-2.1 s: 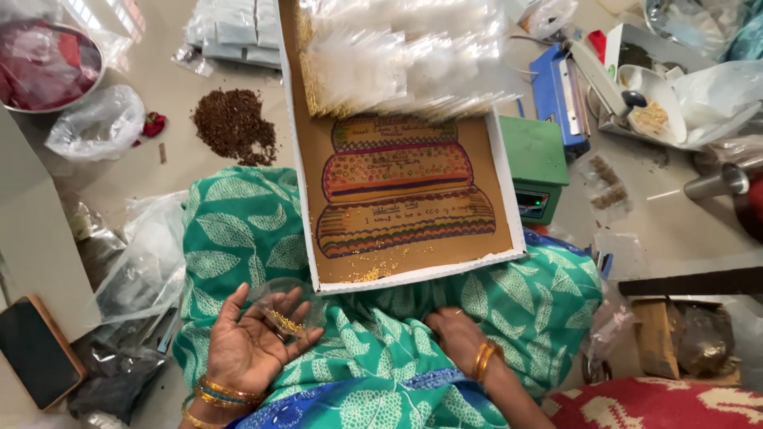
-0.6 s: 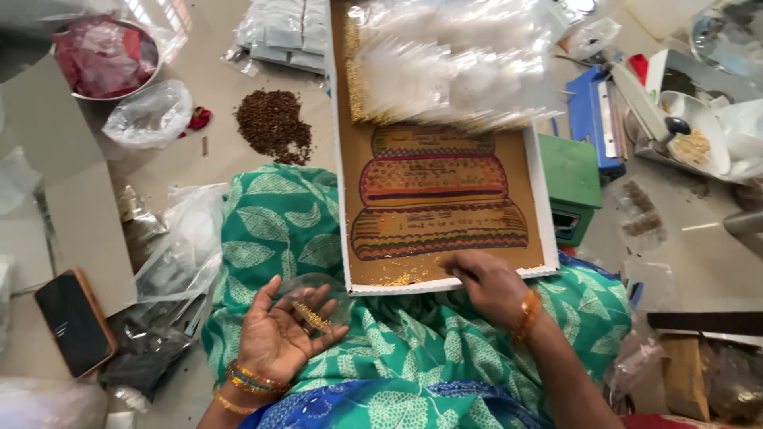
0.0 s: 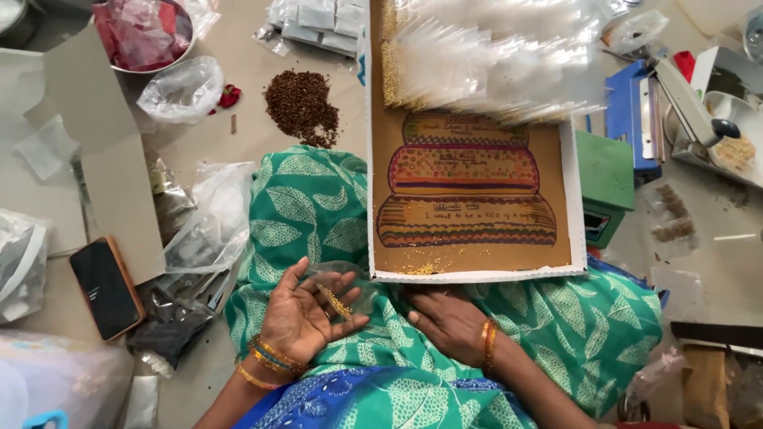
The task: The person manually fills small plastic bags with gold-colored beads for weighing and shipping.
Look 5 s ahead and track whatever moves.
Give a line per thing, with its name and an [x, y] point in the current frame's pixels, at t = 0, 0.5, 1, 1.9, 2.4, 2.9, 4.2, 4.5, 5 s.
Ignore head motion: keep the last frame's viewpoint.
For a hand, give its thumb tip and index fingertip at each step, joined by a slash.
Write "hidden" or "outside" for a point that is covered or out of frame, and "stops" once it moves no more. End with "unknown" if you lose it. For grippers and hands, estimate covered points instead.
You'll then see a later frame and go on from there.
right hand: [415, 316]/[410, 297] [433, 328]/[445, 332] [485, 266]/[478, 256] [425, 270]/[417, 272] [450, 265]/[433, 268] [656, 238]/[644, 234] [640, 218]/[637, 206] [466, 230]/[454, 225] [434, 229]/[422, 230]

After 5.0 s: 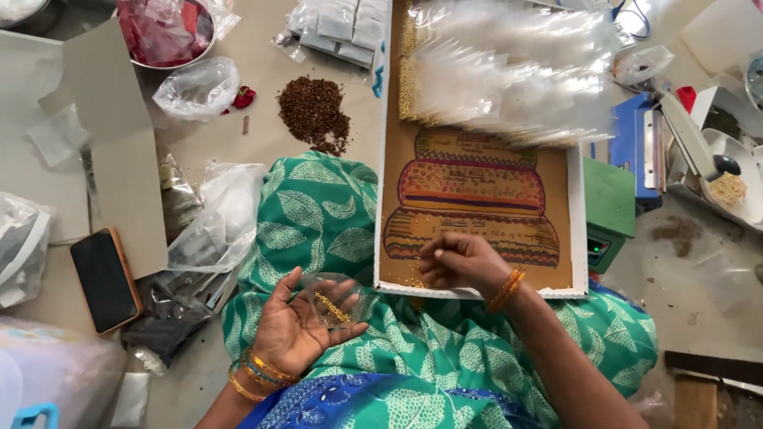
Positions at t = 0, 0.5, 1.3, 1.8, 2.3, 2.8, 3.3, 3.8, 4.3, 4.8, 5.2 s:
small clear bag of gold beads: [334, 304] [349, 305] [341, 302] [343, 301] [345, 299] [345, 301] [346, 301] [348, 292] stops
left hand: [294, 270]/[324, 283] [314, 261]/[349, 282] [309, 259]/[351, 279] [309, 258]/[346, 278] [311, 258]/[345, 277] [312, 256]/[347, 277] [311, 257]/[348, 276] [316, 249]/[354, 271] stops
right hand: [440, 247]/[428, 247] [417, 199]/[407, 193] [465, 170]/[441, 170] [403, 225]/[387, 226] [394, 248]/[383, 251] [408, 260]/[400, 264] [444, 258]/[437, 260] [441, 260]/[434, 256] [430, 270]/[421, 265] [434, 275]/[419, 264] [446, 267]/[435, 256]

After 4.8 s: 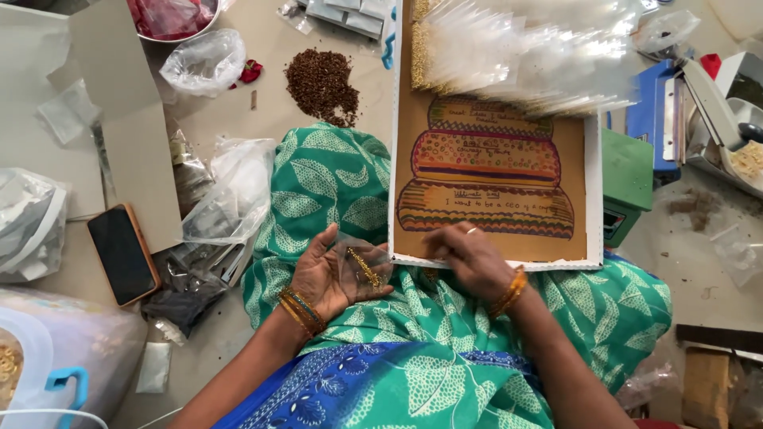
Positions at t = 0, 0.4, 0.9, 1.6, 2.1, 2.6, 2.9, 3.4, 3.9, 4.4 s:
loose gold beads: [440, 255] [443, 254] hidden hidden hidden hidden hidden [436, 276] stops
right hand: [447, 252]/[432, 241] [460, 243]/[448, 233] [453, 244]/[442, 237] [469, 248]/[449, 245] [461, 250]/[449, 249] [425, 257]/[405, 254] [425, 260]/[405, 254] [424, 256]/[408, 249] [427, 259]/[406, 255] [454, 260]/[430, 259]

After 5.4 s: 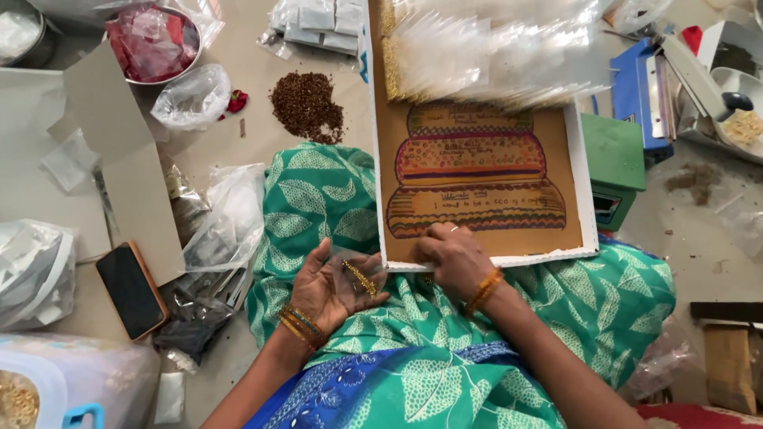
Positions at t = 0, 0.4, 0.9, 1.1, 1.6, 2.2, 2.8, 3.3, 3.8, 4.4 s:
right hand: [435, 256]/[422, 255] [420, 257]/[402, 255] [420, 262]/[400, 256] [425, 264]/[414, 261] [426, 266]/[415, 266] [449, 255]/[431, 258] [443, 255]/[430, 254] [420, 263]/[410, 258] [452, 259]/[436, 260] [444, 262]/[431, 263]

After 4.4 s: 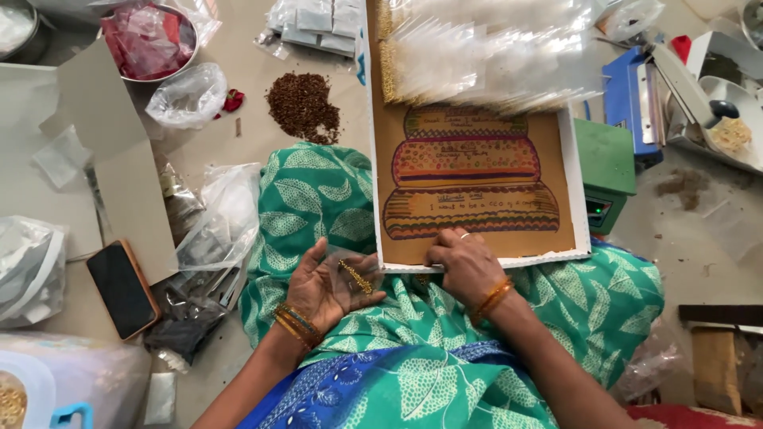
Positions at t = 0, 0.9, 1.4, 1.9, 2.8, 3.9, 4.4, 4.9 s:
right hand: [443, 264]/[430, 265] [409, 242]/[393, 228] [400, 198]/[384, 178] [417, 246]/[399, 242] [507, 243]/[489, 238] [484, 228]/[478, 237] [540, 242]/[532, 247] [502, 265]/[502, 256]

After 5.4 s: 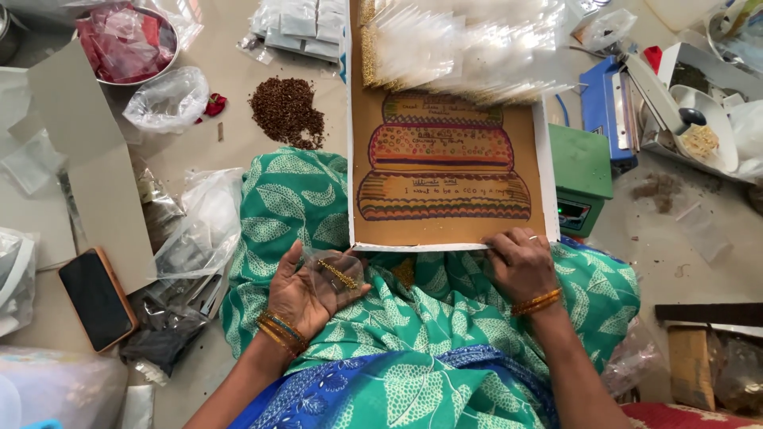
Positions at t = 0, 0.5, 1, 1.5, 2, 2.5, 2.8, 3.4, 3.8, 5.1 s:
small clear bag of gold beads: [335, 275] [333, 266] [327, 269] [341, 286] [339, 311] [318, 316] [314, 310] [484, 201] [516, 196] [513, 196]
left hand: [293, 241]/[335, 254] [290, 236]/[333, 247] [283, 238]/[327, 248] [302, 247]/[343, 261] [309, 265]/[341, 287] [278, 274]/[323, 291] [273, 270]/[313, 283] [359, 295]/[378, 277] [353, 319]/[371, 307] [358, 329]/[366, 331]
right hand: [490, 251]/[488, 243] [479, 250]/[480, 243] [475, 257]/[477, 246] [403, 293]/[395, 288] [421, 324]/[412, 316] [386, 336]/[378, 323] [388, 317]/[381, 303] [496, 220]/[496, 212] [531, 204]/[539, 195] [443, 306]/[432, 297]

